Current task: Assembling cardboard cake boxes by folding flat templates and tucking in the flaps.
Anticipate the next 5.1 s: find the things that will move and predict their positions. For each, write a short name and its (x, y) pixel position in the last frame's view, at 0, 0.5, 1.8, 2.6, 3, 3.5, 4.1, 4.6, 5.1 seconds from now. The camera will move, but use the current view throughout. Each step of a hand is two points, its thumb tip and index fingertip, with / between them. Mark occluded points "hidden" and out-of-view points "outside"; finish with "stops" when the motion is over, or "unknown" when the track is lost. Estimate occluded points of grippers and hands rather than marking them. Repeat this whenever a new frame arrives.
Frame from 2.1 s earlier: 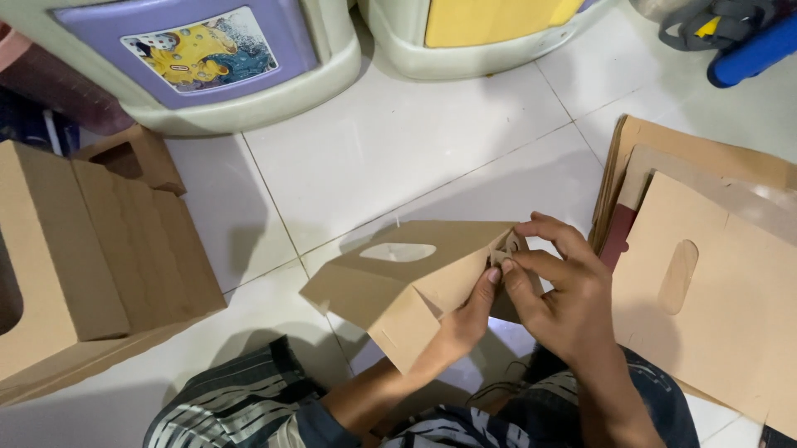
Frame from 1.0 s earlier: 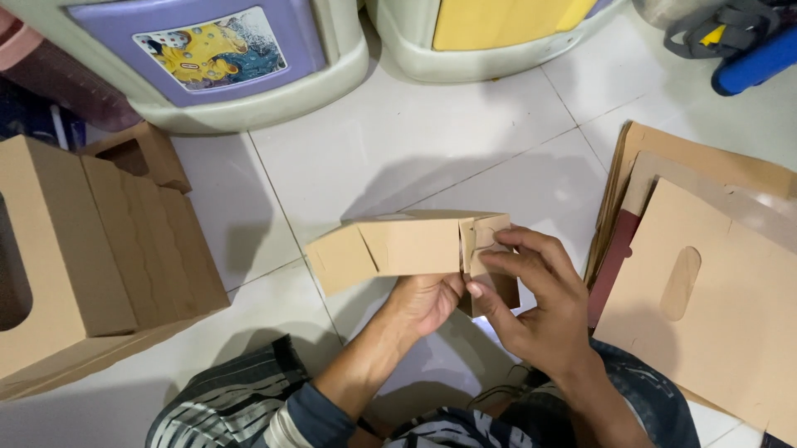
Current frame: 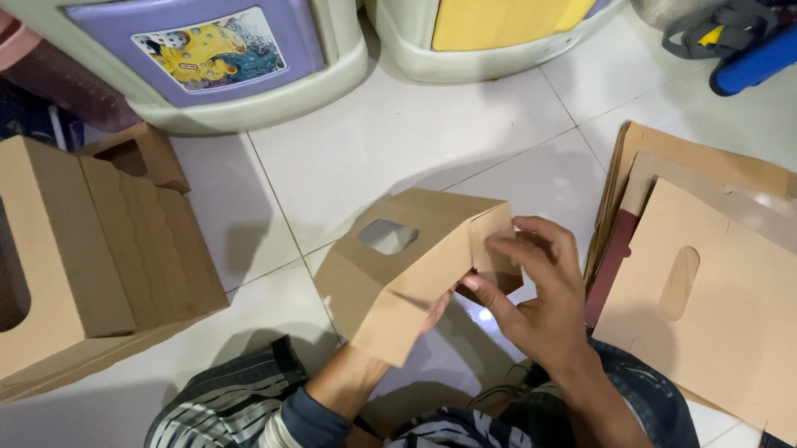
brown cardboard cake box with oval window: (417, 265) (437, 238) (460, 235) (473, 270) (468, 274) (474, 283) stops
left hand: (466, 269)/(472, 263) (471, 256)/(479, 257) (458, 244)/(465, 240) (431, 223)/(441, 242) (421, 225)/(427, 246) (426, 227)/(431, 241) (482, 256)/(480, 256) (490, 272)/(488, 269) (485, 273)/(485, 273)
right hand: (467, 282)/(489, 244) (469, 278)/(499, 212) (472, 267)/(531, 211) (479, 284)/(492, 268) (492, 276)/(505, 259) (535, 260)/(530, 259) (530, 256)/(528, 258) (528, 273)/(531, 276) (516, 277)/(516, 278)

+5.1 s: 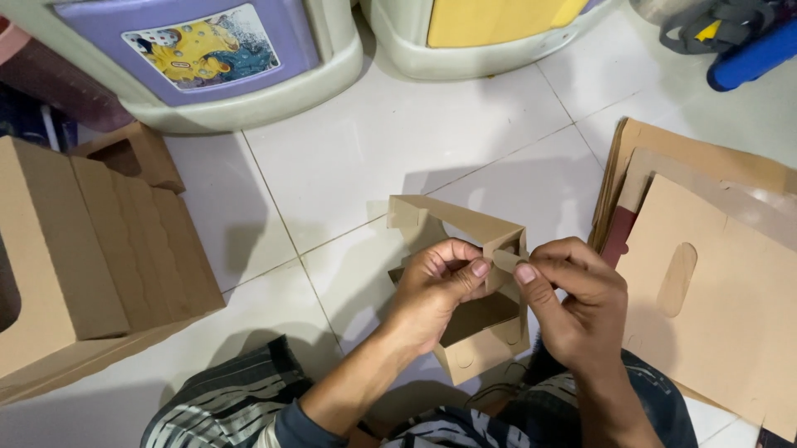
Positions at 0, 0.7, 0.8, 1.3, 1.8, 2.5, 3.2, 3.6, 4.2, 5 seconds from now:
brown cardboard cake box with oval window: (473, 280) (466, 270) (462, 260) (461, 238) (450, 254) (469, 249) (460, 190) (472, 209) (470, 255) (474, 239)
left hand: (486, 270)/(486, 270) (489, 277)/(487, 273) (485, 270)/(484, 269) (489, 269)/(485, 274) (471, 269)/(477, 252) (465, 259)/(449, 235) (493, 275)/(494, 292) (509, 312)/(523, 307) (432, 276)/(419, 183) (439, 250)/(447, 187)
right hand: (517, 274)/(517, 275) (501, 279)/(508, 262) (496, 278)/(510, 261) (497, 278)/(503, 270) (489, 287)/(495, 273) (476, 286)/(494, 268) (535, 275)/(532, 214) (527, 265)/(574, 188) (554, 255)/(537, 214) (514, 251)/(511, 262)

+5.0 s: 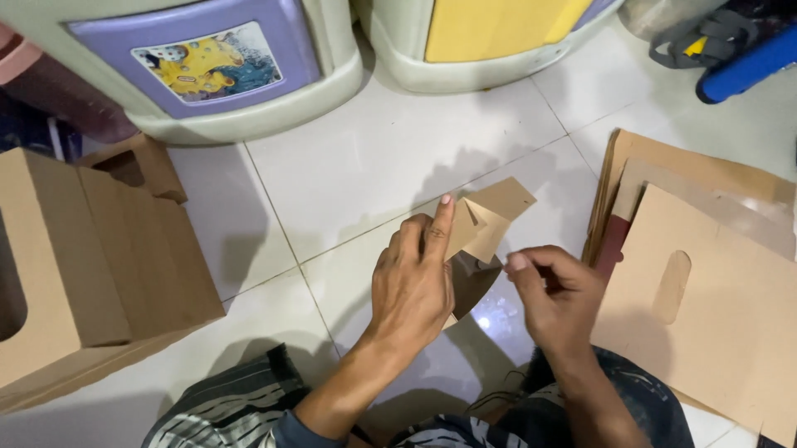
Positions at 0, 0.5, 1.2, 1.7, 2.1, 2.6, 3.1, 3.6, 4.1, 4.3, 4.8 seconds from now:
brown cardboard cake box with oval window: (473, 246) (486, 249) (487, 251) (488, 253) (492, 254) (493, 256) (491, 256) (494, 257) (493, 263) (494, 266) (488, 269)
left hand: (439, 257)/(447, 196) (490, 269)/(478, 214) (478, 262)/(474, 247) (478, 262)/(479, 253) (474, 262)/(477, 259) (473, 259)/(476, 257) (476, 269)/(476, 264) (475, 267)/(475, 260) (477, 266)/(481, 262) (483, 268)/(485, 262) (497, 280)/(494, 263)
right hand: (512, 258)/(509, 269) (516, 254)/(511, 247) (506, 257)/(503, 255) (505, 259)/(504, 262) (502, 260)/(498, 266) (495, 263)/(495, 261) (499, 277)/(502, 265) (505, 275)/(501, 265) (497, 269)/(495, 265) (498, 270)/(496, 266) (511, 271)/(500, 248)

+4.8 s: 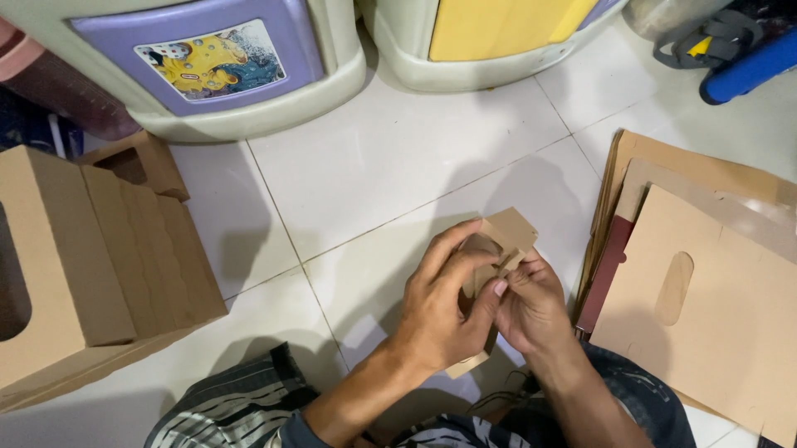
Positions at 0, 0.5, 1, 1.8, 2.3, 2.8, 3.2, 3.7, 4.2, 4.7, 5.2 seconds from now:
brown cardboard cake box with oval window: (489, 268) (489, 266) (486, 263) (497, 264) (492, 258) (481, 257) (484, 240) (498, 215) (526, 239) (531, 234) (525, 232)
left hand: (499, 279)/(496, 261) (502, 281)/(494, 249) (495, 280)/(486, 242) (467, 258)/(480, 225) (506, 302)/(494, 223) (433, 261)/(406, 178) (380, 240)/(354, 161) (391, 270)/(377, 165) (397, 269)/(410, 183) (427, 286)/(426, 182) (441, 260)/(427, 191)
right hand: (512, 269)/(501, 246) (516, 273)/(504, 249) (521, 264)/(502, 251) (548, 238)/(542, 237) (537, 248)/(529, 259) (616, 225)/(599, 226) (636, 248)/(582, 203) (601, 297)/(585, 184) (642, 267)/(612, 243) (636, 250)/(616, 237) (635, 238)/(599, 227)

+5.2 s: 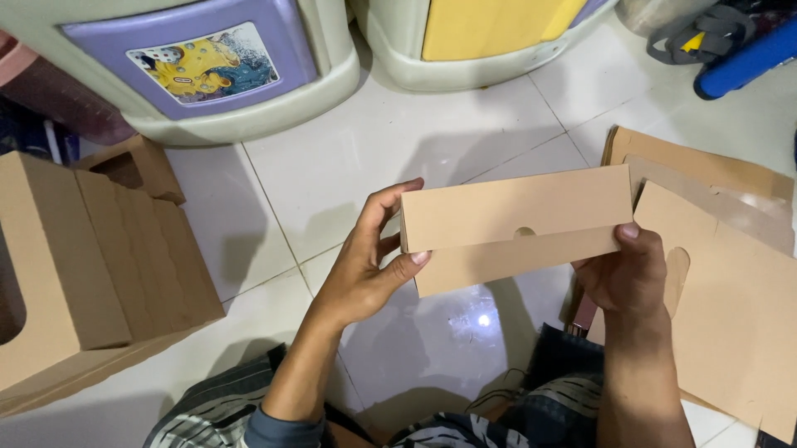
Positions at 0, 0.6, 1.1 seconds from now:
brown cardboard cake box with oval window: (518, 228) (525, 223) (492, 225)
left hand: (433, 257)/(418, 188) (454, 312)/(463, 238) (439, 257)/(422, 210)
right hand: (628, 232)/(592, 222) (631, 212)/(585, 202) (592, 213)/(578, 186)

